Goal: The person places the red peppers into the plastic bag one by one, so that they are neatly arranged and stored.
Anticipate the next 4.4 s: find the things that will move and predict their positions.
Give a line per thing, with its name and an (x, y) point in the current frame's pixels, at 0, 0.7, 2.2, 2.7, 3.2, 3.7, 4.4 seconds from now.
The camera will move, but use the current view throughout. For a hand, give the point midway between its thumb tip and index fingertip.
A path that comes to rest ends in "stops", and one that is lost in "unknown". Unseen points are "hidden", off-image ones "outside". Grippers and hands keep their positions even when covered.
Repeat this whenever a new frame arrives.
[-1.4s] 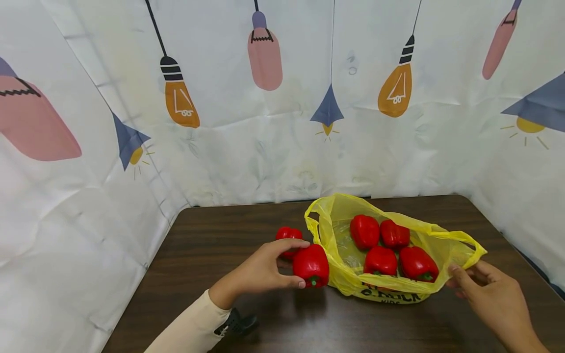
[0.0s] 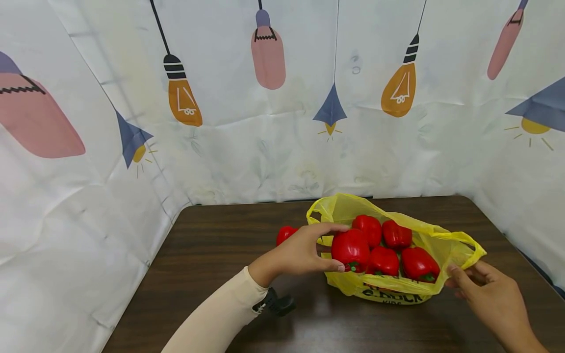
red bell pepper: (350, 251) (363, 245) (358, 263) stops
left hand: (340, 251) (354, 246) (352, 248) (341, 245) (320, 240) (296, 237) (278, 234)

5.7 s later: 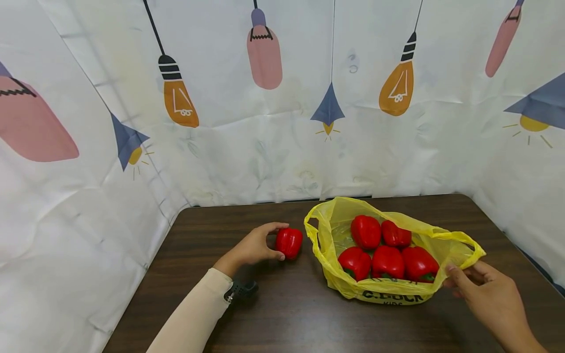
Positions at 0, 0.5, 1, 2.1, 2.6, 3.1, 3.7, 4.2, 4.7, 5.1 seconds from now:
red bell pepper: (289, 242) (289, 242) (288, 233) (308, 223) (329, 226) (345, 230) (355, 230) (356, 231) (351, 229) (341, 230)
left hand: (278, 244) (277, 242) (275, 233) (294, 224) (317, 227) (334, 231) (346, 231) stops

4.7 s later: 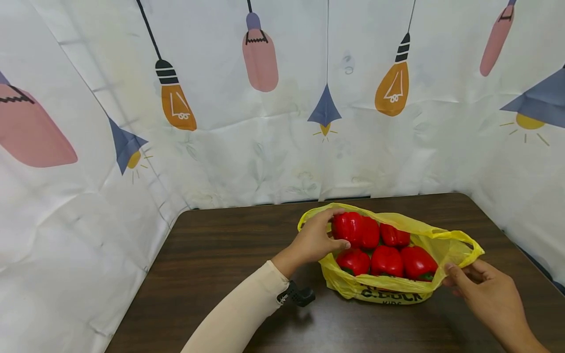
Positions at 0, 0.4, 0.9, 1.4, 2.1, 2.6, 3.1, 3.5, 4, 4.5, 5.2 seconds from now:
left hand: (341, 230) (341, 230) (341, 229) (345, 232) (335, 228) (337, 231) (337, 232) (335, 239) (334, 243) stops

